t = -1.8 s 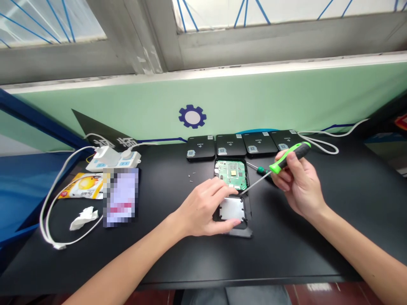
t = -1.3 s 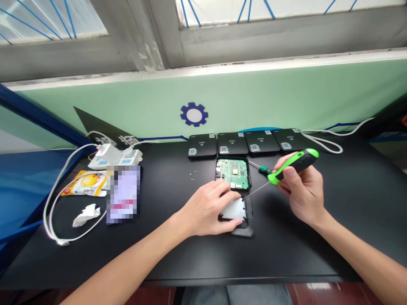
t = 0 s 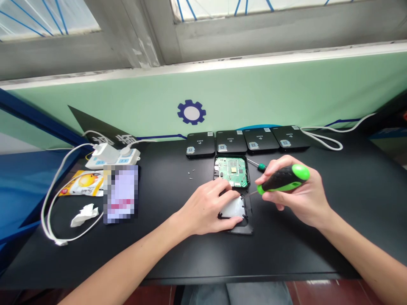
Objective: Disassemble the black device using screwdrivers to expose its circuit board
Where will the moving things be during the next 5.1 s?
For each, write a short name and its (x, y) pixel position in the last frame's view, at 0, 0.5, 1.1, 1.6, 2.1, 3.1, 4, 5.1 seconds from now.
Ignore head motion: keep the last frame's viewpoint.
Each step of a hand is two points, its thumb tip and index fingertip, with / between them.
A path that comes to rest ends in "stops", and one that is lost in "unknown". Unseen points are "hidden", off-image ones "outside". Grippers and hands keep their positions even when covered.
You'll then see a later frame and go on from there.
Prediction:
large green and black screwdriver: (276, 182) (271, 174) (273, 186) (272, 177) (283, 179) (274, 189) (275, 181) (270, 173)
right hand: (258, 196)/(267, 178) (255, 187)/(262, 179) (252, 206)/(261, 189) (259, 192)/(254, 187) (258, 194)/(261, 184) (253, 203)/(254, 192) (255, 199)/(255, 181) (261, 186)/(256, 170)

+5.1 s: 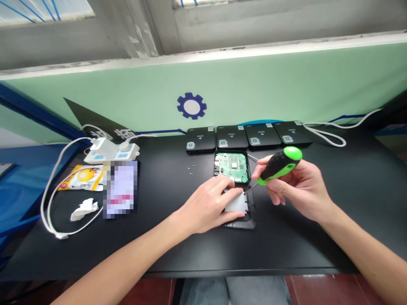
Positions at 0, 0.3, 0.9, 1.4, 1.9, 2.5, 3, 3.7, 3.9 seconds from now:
large green and black screwdriver: (273, 169) (281, 171) (278, 170) (280, 172) (283, 171) (279, 171) (277, 170) stops
right hand: (262, 182)/(258, 165) (262, 186)/(270, 169) (263, 183)/(262, 174) (262, 186)/(261, 180) (261, 185)/(274, 179) (261, 184)/(263, 177) (259, 187)/(261, 179) (261, 183)/(260, 176) (260, 184)/(259, 175)

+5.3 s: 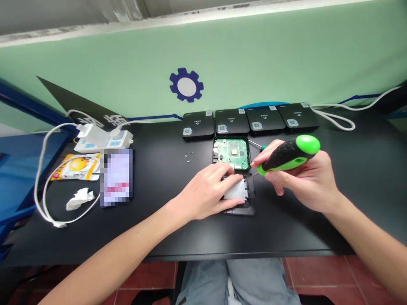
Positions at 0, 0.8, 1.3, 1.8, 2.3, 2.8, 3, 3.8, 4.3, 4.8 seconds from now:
large green and black screwdriver: (280, 158) (279, 153) (284, 158) (284, 158) (283, 155) (283, 155) (285, 157) (286, 155) stops
right hand: (261, 175)/(259, 167) (263, 169)/(260, 160) (258, 180)/(261, 156) (259, 181)/(269, 163) (261, 174)/(263, 160) (262, 173)/(263, 161) (262, 176)/(267, 165) (261, 175)/(267, 170) (260, 174)/(263, 167) (259, 174)/(266, 173)

